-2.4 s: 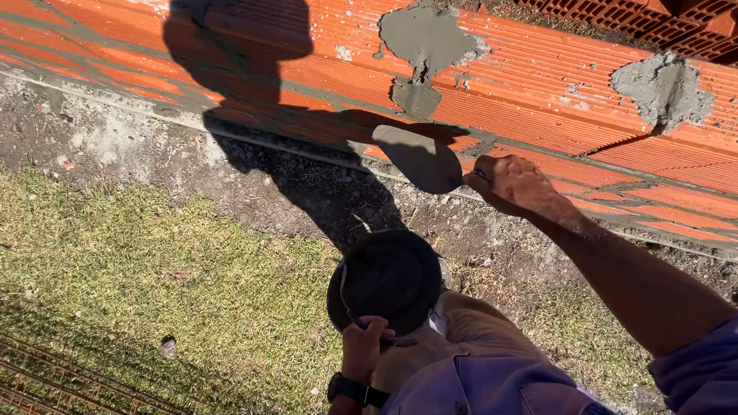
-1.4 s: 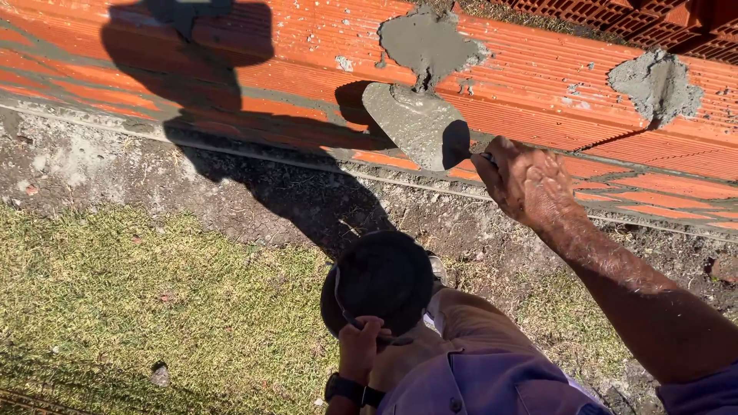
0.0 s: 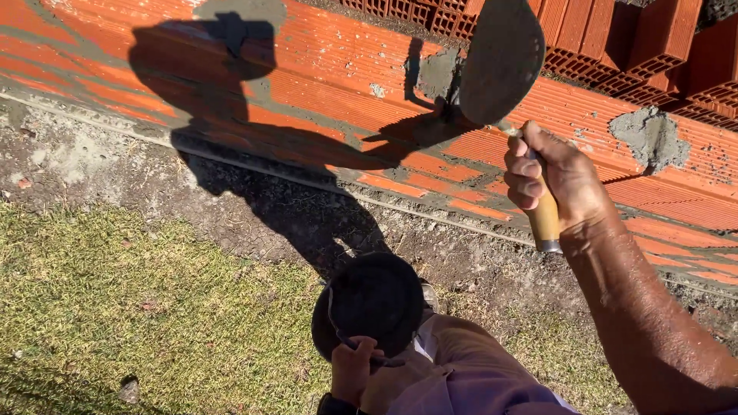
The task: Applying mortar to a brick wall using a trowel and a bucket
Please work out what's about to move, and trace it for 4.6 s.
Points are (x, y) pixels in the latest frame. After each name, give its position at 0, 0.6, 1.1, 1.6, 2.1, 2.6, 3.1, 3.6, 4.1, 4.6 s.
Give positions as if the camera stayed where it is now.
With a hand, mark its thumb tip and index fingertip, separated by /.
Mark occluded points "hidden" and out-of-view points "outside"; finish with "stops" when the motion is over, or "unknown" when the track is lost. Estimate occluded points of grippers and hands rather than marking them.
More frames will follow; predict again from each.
steel masonry trowel with wooden handle: (502, 75) (407, 91) (399, 163) (482, 248) (506, 287) (456, 228) (530, 210) (540, 354) (535, 320) (573, 319)
black mortar bucket: (368, 307) (366, 314) (367, 309) (376, 315) (447, 330) (507, 353) (510, 350) (526, 334) (537, 333) (532, 325)
left hand: (372, 343)/(378, 348) (373, 347)/(382, 357) (369, 350)/(376, 352) (384, 342)/(389, 342) (451, 362)/(457, 365) (505, 406)/outside outside/(500, 414) (524, 414)/(518, 412) (531, 409)/(533, 407) (528, 396)/(525, 388)
right hand: (529, 128)/(521, 151) (448, 120)/(456, 113) (454, 195)/(471, 193) (516, 284)/(520, 309) (555, 314)/(565, 321) (499, 240)/(504, 242) (568, 237)/(571, 241) (578, 354)/(583, 355) (581, 329)/(580, 321) (627, 337)/(637, 336)

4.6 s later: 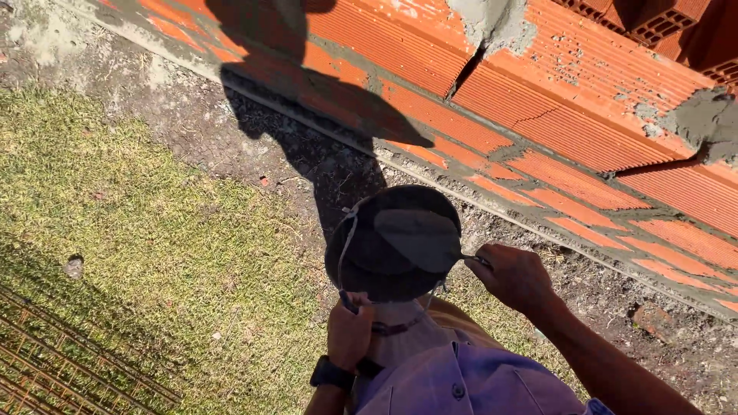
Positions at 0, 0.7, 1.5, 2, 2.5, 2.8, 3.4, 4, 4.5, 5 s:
steel masonry trowel with wooden handle: (424, 240) (639, 69) (465, 108) (528, 112) (446, 217) (512, 117) (488, 41) (577, 105) (490, 112) (544, 160)
black mortar bucket: (393, 244) (383, 261) (385, 263) (386, 257) (387, 246) (378, 246) (353, 242) (345, 239) (338, 244) (331, 244)
left hand: (365, 307)/(367, 301) (363, 319)/(367, 318) (368, 317)/(373, 320) (368, 306)/(373, 309) (363, 295)/(370, 300) (354, 290)/(361, 297) (337, 277)/(342, 282) (328, 271)/(331, 275) (309, 276)/(310, 281) (312, 310)/(305, 291)
right hand: (468, 263)/(483, 268) (582, 132)/(566, 156) (469, 158)/(481, 155) (523, 170)/(532, 193) (458, 263)/(475, 282) (528, 199)/(526, 223) (529, 75)/(558, 93) (583, 180)/(586, 203) (496, 155)/(501, 183) (530, 202)/(533, 218)

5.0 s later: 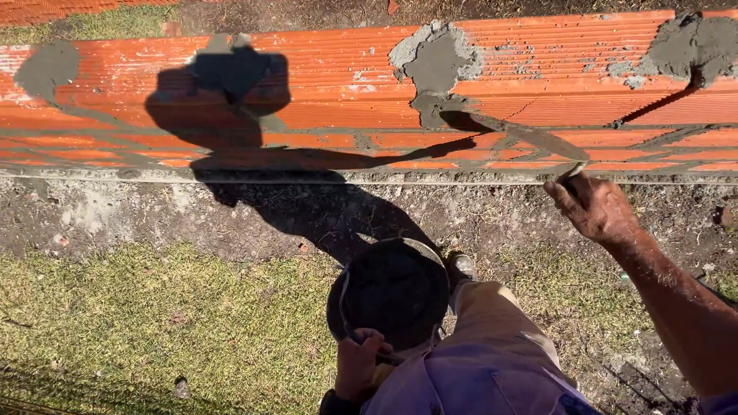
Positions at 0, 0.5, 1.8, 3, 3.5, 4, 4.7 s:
steel masonry trowel with wooden handle: (544, 142) (448, 116) (434, 261) (448, 154) (475, 114) (604, 143) (449, 183)
black mortar bucket: (387, 296) (386, 302) (414, 291) (431, 301) (433, 294) (440, 278) (436, 280)
left hand: (398, 366)/(384, 348) (379, 342)/(382, 342) (426, 347)/(434, 345) (449, 350)/(455, 346) (450, 347)/(456, 344) (453, 328)/(459, 325) (451, 335)/(454, 333)
right hand: (550, 187)/(561, 196) (478, 156)/(517, 171) (479, 273)/(482, 265) (505, 196)/(510, 194) (500, 155)/(522, 178) (576, 203)/(584, 226) (500, 197)/(525, 206)

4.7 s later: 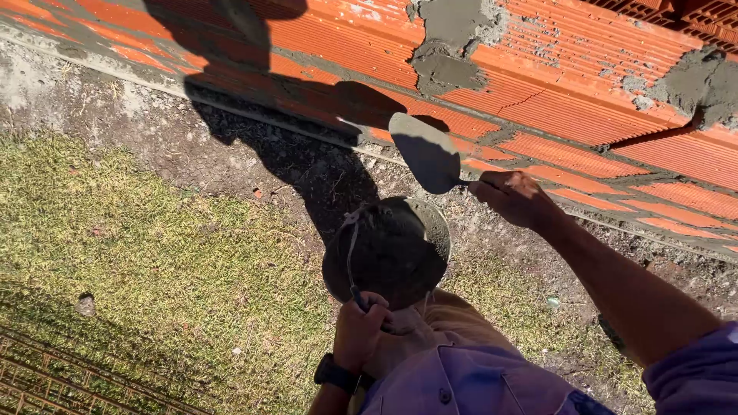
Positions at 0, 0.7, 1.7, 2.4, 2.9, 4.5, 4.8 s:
steel masonry trowel with wooden handle: (429, 158) (415, 133) (454, 203) (447, 287) (491, 300) (496, 138) (569, 157)
black mortar bucket: (386, 254) (377, 260) (357, 287) (440, 312) (456, 311) hidden hidden
left hand: (384, 311)/(388, 310) (374, 324)/(379, 319) (348, 310)/(353, 306) (457, 378)/(459, 372) (457, 373)/(464, 369) unknown
right hand: (474, 187)/(495, 203) (457, 157)/(472, 164) (462, 188)/(457, 185) (472, 289)/(477, 284) (536, 310)/(561, 311) (494, 179)/(501, 199) (575, 193)/(572, 215)

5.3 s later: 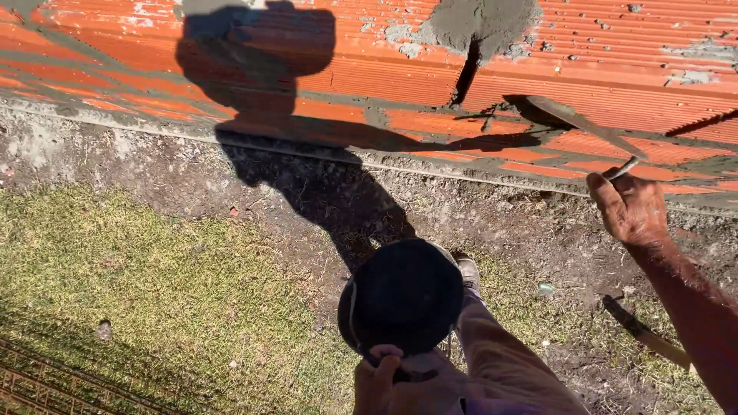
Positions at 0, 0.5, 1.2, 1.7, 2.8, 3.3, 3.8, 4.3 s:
steel masonry trowel with wooden handle: (597, 133) (467, 267) (601, 157) (441, 320) (453, 331) (553, 137) (475, 242) (483, 170)
black mortar bucket: (400, 299) (416, 299) (404, 307) (408, 317) (405, 308) (419, 309) (423, 300) (411, 299)
left hand: (394, 360)/(399, 357) (407, 357)/(412, 354) (404, 372)/(412, 369) (417, 393)/(424, 392) (410, 368)/(415, 365) (412, 360)/(410, 364) (411, 362)/(402, 354) (406, 360)/(396, 353)
right hand: (590, 178)/(598, 204) (509, 312)/(513, 305) (588, 228)/(598, 237) (464, 321)/(472, 322) (518, 330)/(533, 330) (556, 189)/(541, 201) (520, 259)/(534, 266) (537, 205)/(541, 222)

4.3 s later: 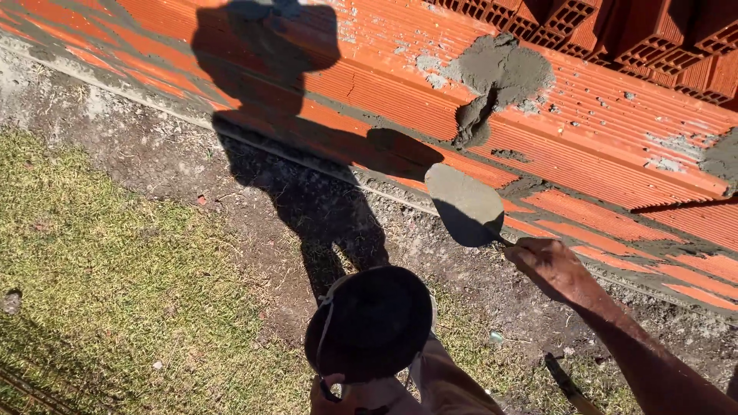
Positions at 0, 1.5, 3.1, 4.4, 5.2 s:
steel masonry trowel with wooden handle: (468, 210) (499, 206) (499, 179) (536, 250) (398, 303)
black mortar bucket: (369, 324) (349, 318) (363, 317) (358, 311) (372, 341)
left hand: (352, 386)/(343, 377) (311, 363)/(314, 369) (319, 350)/(326, 366) (315, 353)/(322, 375) (336, 400)/(336, 405)
right hand: (512, 253)/(512, 270) (571, 271)/(587, 297) (552, 229)/(573, 240) (578, 302)/(598, 298) (437, 324)/(445, 321)

